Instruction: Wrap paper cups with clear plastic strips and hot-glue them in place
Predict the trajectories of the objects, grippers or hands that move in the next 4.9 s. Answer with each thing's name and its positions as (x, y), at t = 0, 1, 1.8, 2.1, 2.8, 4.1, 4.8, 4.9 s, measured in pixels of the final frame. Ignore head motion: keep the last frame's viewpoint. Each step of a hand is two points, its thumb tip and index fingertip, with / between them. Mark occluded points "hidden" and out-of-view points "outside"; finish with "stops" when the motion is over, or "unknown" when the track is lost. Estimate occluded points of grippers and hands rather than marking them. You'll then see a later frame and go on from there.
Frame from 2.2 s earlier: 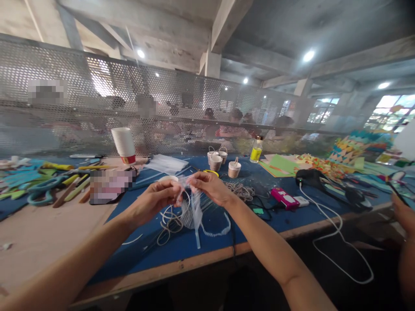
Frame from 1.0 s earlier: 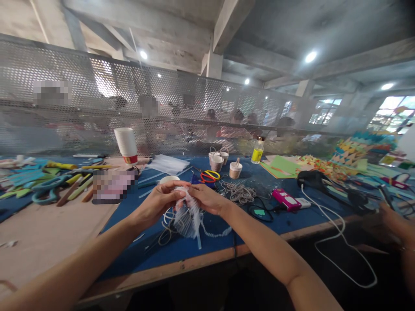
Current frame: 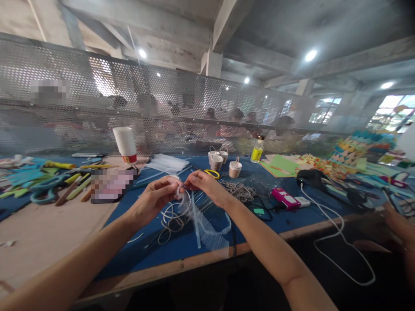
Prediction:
clear pleated plastic strip: (204, 226) (206, 227) (213, 216) stops
blue hot glue gun: hidden hidden (197, 182) (197, 178) (211, 156) (194, 163) (208, 156) (209, 156)
left hand: (179, 185)/(180, 186) (182, 190)/(184, 186) (169, 191)/(169, 188) (169, 190)/(170, 188) (177, 189)/(179, 188) (186, 173)/(181, 178) (158, 161)/(156, 164) (158, 161)/(155, 162)
right hand: (189, 178)/(188, 182) (191, 186)/(192, 188) (202, 188)/(204, 182) (203, 183)/(205, 178) (211, 161)/(216, 160) (192, 175)/(190, 175) (202, 169)/(201, 167) (202, 169)/(202, 167)

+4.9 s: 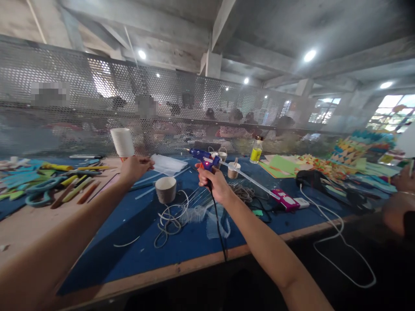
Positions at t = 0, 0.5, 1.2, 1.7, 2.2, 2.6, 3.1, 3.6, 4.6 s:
short paper cup: (166, 189) (166, 189) (165, 188) (158, 184) (156, 187) (154, 191) (155, 193) (154, 184) (165, 190)
blue hot glue gun: (206, 157) (214, 155) (195, 162) (193, 172) (191, 172) (192, 173) (192, 174) (194, 171) (187, 183)
left hand: (155, 162)/(152, 164) (152, 174)/(148, 174) (174, 192)/(166, 177) (171, 193)/(163, 174) (160, 184)/(170, 182) (159, 198)/(175, 185) (160, 203)/(176, 189) (168, 197)/(167, 181) (168, 205)/(173, 184)
right hand: (199, 170)/(199, 169) (206, 165)/(206, 163) (189, 172)/(188, 173) (186, 182)/(186, 183) (185, 182)/(184, 185) (186, 181)/(185, 185) (184, 182)/(185, 187) (189, 179)/(188, 184) (180, 194)/(182, 195)

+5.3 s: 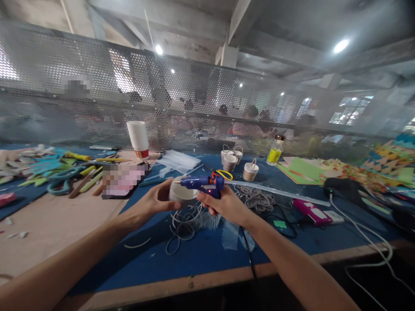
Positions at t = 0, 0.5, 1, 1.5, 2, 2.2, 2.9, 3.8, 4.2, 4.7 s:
right hand: (198, 198)/(201, 201) (197, 199)/(200, 202) (197, 200)/(197, 198) (196, 201)/(199, 202) (197, 201)/(197, 199) (196, 202)/(196, 199) stops

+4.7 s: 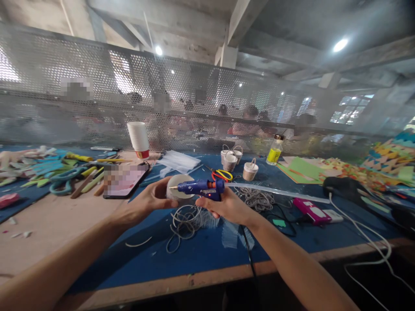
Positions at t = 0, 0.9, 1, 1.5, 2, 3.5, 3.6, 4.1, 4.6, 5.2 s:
clear pleated plastic strip: (226, 228) (226, 228) (226, 228) (226, 228) (226, 228) (226, 228) (223, 232) (217, 221) (205, 224) (204, 225)
short paper cup: (180, 190) (178, 188) (178, 188) (178, 186) (168, 177) (171, 182) (172, 182) (175, 188) (179, 194) (183, 196)
blue hot glue gun: (203, 188) (203, 189) (204, 189) (209, 182) (224, 170) (213, 180) stops
left hand: (180, 203)/(188, 180) (176, 202)/(184, 179) (177, 204)/(187, 180) (179, 199)/(186, 178) (172, 180)/(172, 169) (178, 187)/(175, 175) (178, 187)/(176, 176) (184, 196)/(178, 181) (190, 204)/(183, 190) (191, 209)/(184, 183)
right hand: (197, 205)/(193, 197) (197, 206)/(195, 202) (198, 205)/(196, 203) (200, 198)/(204, 200) (217, 174)/(219, 175) (204, 216)/(214, 215) (205, 226)/(212, 219) (205, 193)/(204, 201) (195, 186)/(190, 191) (197, 191)/(194, 196)

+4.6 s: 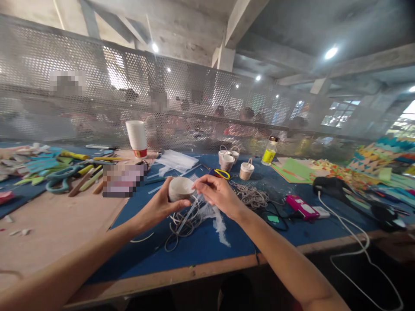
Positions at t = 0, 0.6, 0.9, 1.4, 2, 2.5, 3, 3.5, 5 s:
clear pleated plastic strip: (213, 213) (214, 212) (215, 215) (213, 222) (213, 223) (210, 225) (208, 227) (208, 227) (206, 231)
left hand: (191, 201)/(184, 187) (193, 205)/(185, 181) (193, 205)/(184, 182) (190, 205)/(183, 183) (190, 204)/(182, 182) (187, 204)/(181, 182) (188, 202)/(181, 181) (188, 202)/(181, 182) (182, 200)/(181, 185)
right hand: (197, 184)/(192, 189) (200, 188)/(197, 192) (194, 194)/(194, 193) (187, 202)/(193, 202) (186, 204)/(190, 204) (185, 203)/(189, 203) (185, 201)/(191, 203) (186, 200)/(192, 202) (188, 203)/(186, 205)

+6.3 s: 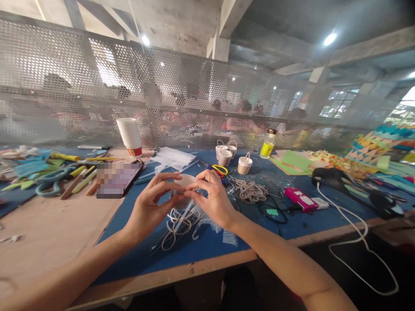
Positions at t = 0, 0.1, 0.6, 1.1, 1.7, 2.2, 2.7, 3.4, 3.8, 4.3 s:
left hand: (183, 195)/(185, 190) (183, 196)/(184, 193) (185, 197)/(183, 194) (184, 196)/(184, 196) (180, 194)/(181, 192) (183, 196)/(183, 196) stops
right hand: (185, 192)/(186, 190) (185, 193)/(185, 190) (185, 196)/(186, 194) (185, 196)/(191, 186) (190, 195)/(194, 196) (199, 189)/(191, 191) (191, 196)/(190, 195) (191, 195)/(190, 194) (189, 197)/(188, 195) (193, 190)/(192, 187)

